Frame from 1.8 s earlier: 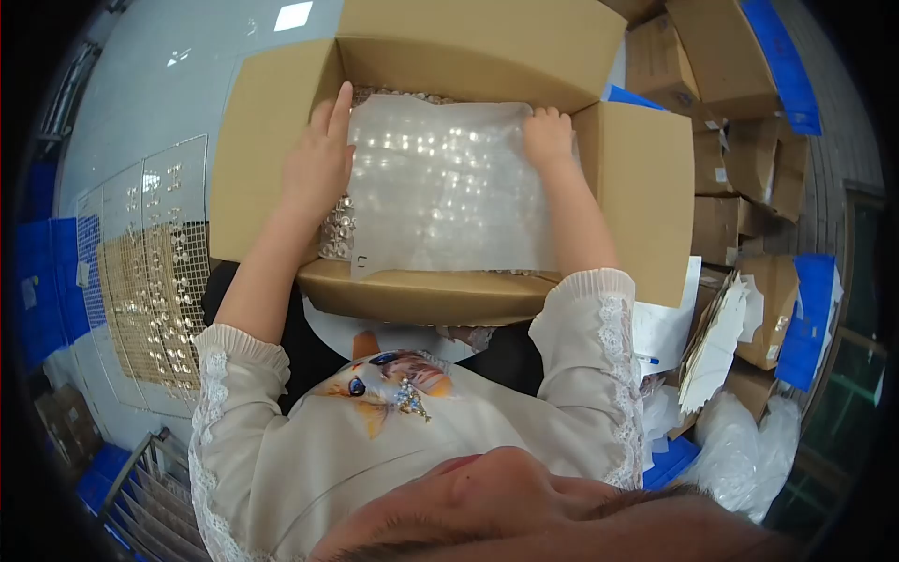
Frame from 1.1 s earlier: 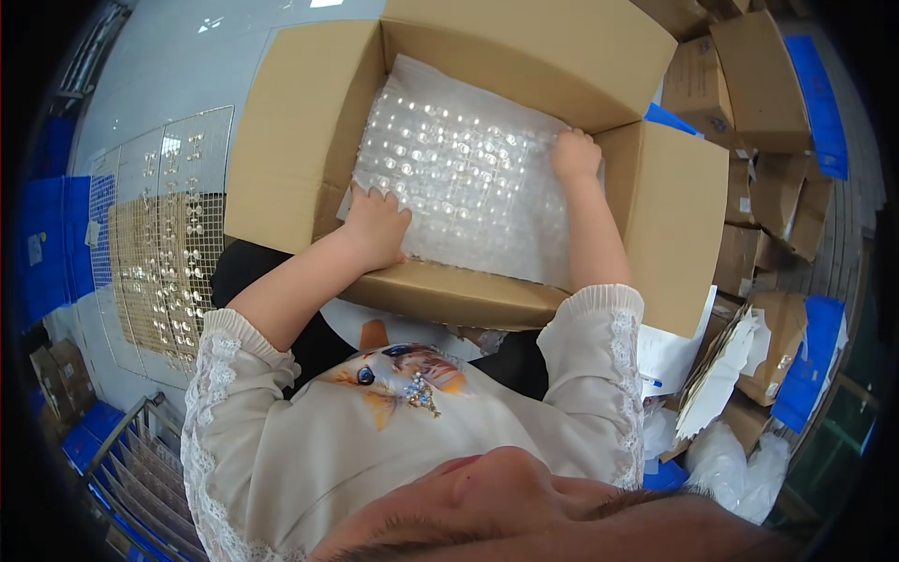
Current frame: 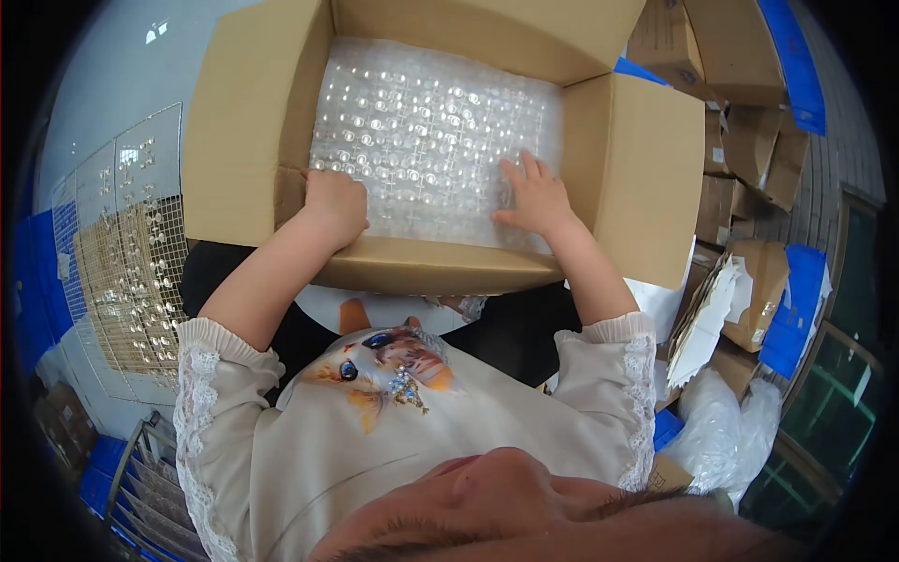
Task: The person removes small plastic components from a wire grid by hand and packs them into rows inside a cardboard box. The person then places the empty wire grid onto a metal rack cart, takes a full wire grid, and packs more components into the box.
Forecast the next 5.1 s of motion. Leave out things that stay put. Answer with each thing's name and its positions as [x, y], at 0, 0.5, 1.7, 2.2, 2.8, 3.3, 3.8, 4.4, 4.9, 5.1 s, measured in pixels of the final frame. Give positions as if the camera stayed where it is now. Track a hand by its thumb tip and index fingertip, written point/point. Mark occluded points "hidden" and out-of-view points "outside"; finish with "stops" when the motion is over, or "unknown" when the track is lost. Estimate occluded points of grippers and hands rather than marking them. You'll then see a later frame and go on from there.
small shiny plastic component: hidden hidden hidden hidden [146, 292] [148, 286] [144, 310] [242, 382] [259, 367] [257, 365]
left hand: [360, 217]/[341, 199] [433, 288]/[417, 250] [410, 284]/[412, 245] [402, 269]/[399, 234] [140, 349]/[138, 341] [161, 284]/[153, 285] [164, 308]/[163, 311] [168, 317]/[160, 322] [160, 322]/[160, 327] [155, 325]/[161, 322]
right hand: [502, 214]/[508, 163] [372, 163]/[364, 112] [382, 138]/[382, 89] [445, 294]/[439, 247] [441, 296]/[438, 269] [373, 313]/[360, 286] [247, 364]/[225, 348] [252, 367]/[242, 358] [272, 355]/[262, 341] [272, 352]/[263, 336]

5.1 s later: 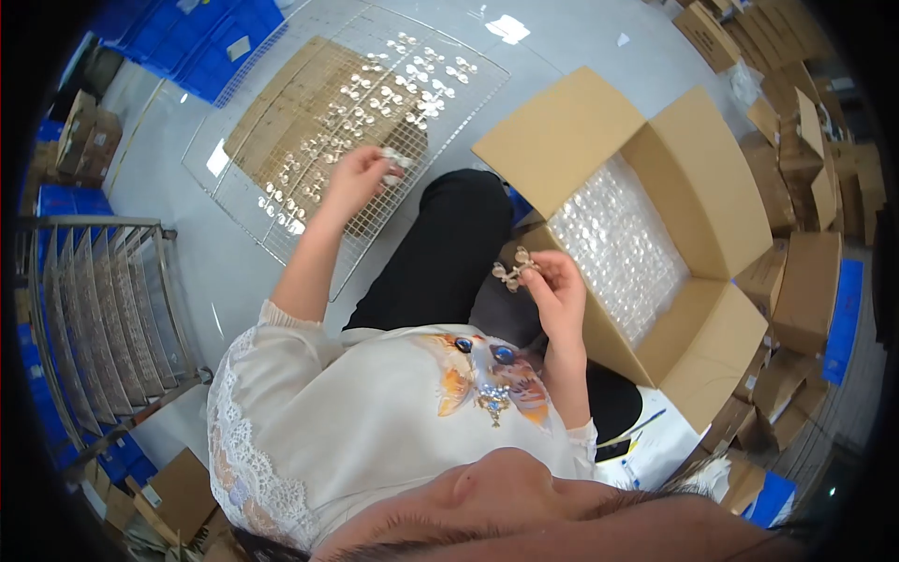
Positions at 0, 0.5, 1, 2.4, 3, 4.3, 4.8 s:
small shiny plastic component: [514, 268] [538, 257] [572, 245] [553, 225] [545, 230] stops
small shiny plastic component: [396, 164] [536, 243] [566, 234] [555, 222] [541, 223] stops
left hand: [384, 165]/[387, 170] [523, 242]/[539, 235] [553, 232]/[564, 231] [597, 193]/[604, 170] [596, 200]/[608, 176] unknown
right hand: [526, 272]/[531, 257] [550, 257]/[554, 249] [579, 248]/[585, 239] [554, 229]/[551, 228] [546, 232]/[545, 227] [550, 232]/[548, 227] [555, 233]/[553, 225]

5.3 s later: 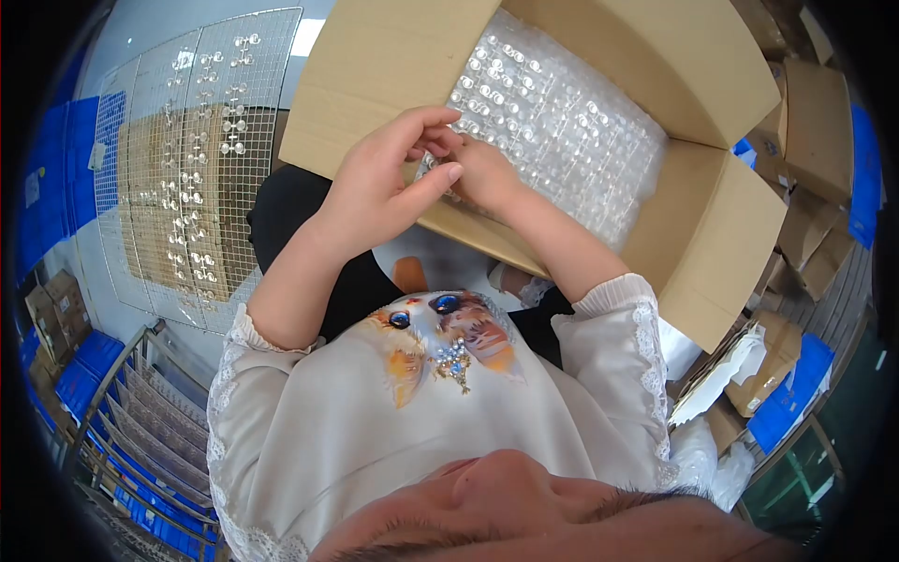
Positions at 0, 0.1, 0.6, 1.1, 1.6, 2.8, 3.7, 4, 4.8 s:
small shiny plastic component: [427, 164] [427, 165] [427, 163] [446, 174] stops
small shiny plastic component: [233, 140] [233, 140] [233, 140] [233, 140] [227, 131] [411, 246] [432, 266] [462, 249] [481, 189]
small shiny plastic component: [235, 115] [235, 115] [235, 115] [235, 115] [235, 115] [217, 100] [422, 237] [443, 237] [485, 179]
left hand: [443, 172]/[455, 120] [442, 172]/[456, 120] [444, 167]/[456, 118] [263, 135]/[258, 103] [231, 152]/[227, 155] [222, 117]/[222, 113] [398, 253]/[406, 220] [438, 263]/[442, 220] [446, 161]/[458, 125]
right hand: [449, 170]/[444, 159] [448, 172]/[442, 161] [449, 174]/[441, 161] [463, 172]/[463, 143] [384, 274]/[366, 250] [420, 258]/[417, 233] [449, 276]/[453, 259] [475, 256]/[481, 240] [494, 188]/[491, 179]

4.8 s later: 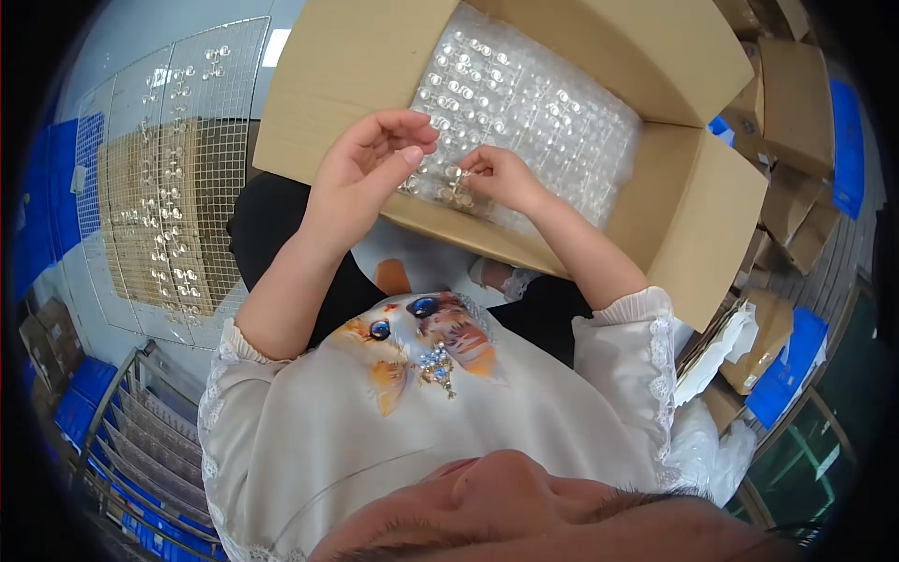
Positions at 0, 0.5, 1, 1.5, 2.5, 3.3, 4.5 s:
small shiny plastic component: [455, 184] [444, 185] [441, 185] [439, 186] [440, 194] stops
small shiny plastic component: [215, 60] [215, 60] [215, 60] [215, 60] [215, 55] [336, 124] [420, 188]
small shiny plastic component: [177, 88] [177, 88] [177, 88] [177, 88] [177, 88] [177, 88] [217, 88]
right hand: [468, 183]/[464, 173] [452, 186]/[450, 176] [457, 186]/[456, 179] [454, 185]/[451, 175] [431, 221]/[421, 193] [321, 182]/[315, 148] [415, 213]/[418, 188]

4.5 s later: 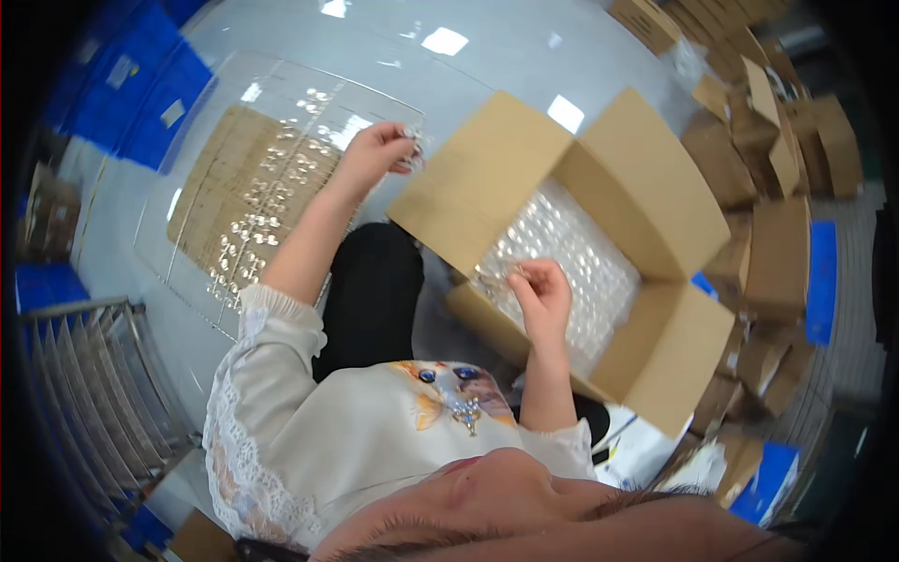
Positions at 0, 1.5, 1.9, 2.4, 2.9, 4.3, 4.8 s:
small shiny plastic component: [503, 275] [527, 306] [518, 305] [516, 306] [511, 307] hidden hidden
small shiny plastic component: [412, 145] [532, 297] [524, 296] [522, 296] [517, 300] hidden hidden
small shiny plastic component: hidden hidden hidden hidden hidden [302, 143] [416, 293]
left hand: [406, 143]/[415, 140] [554, 247]/[561, 225] [556, 254]/[568, 236] [557, 260]/[570, 242] [556, 263]/[569, 245] [328, 143]/[324, 143] [357, 196]/[354, 192]
right hand: [510, 281]/[518, 267] [530, 304]/[532, 297] [523, 305]/[525, 299] [517, 302]/[522, 295] [518, 295]/[521, 290] [475, 269]/[474, 262] [464, 275]/[463, 261]

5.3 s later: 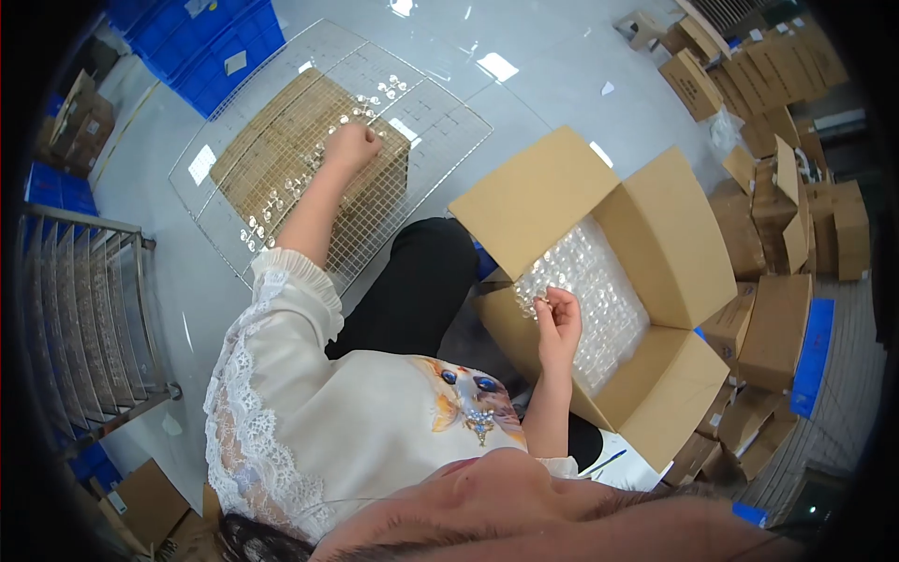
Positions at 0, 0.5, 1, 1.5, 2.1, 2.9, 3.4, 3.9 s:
small shiny plastic component: [531, 298] [565, 304] [599, 329] [562, 340] [555, 338] stops
small shiny plastic component: [377, 143] [552, 295] [597, 322] [575, 333] [567, 326] stops
left hand: [377, 149]/[373, 149] [538, 289]/[545, 291] [572, 327]/[582, 311] [595, 278]/[601, 263] [593, 283]/[603, 270] [593, 289]/[605, 278] [592, 292]/[606, 280] unknown
right hand: [540, 302]/[545, 288] [566, 308]/[574, 298] [599, 327]/[606, 316] [566, 341]/[566, 338] [561, 336]/[566, 330] stops

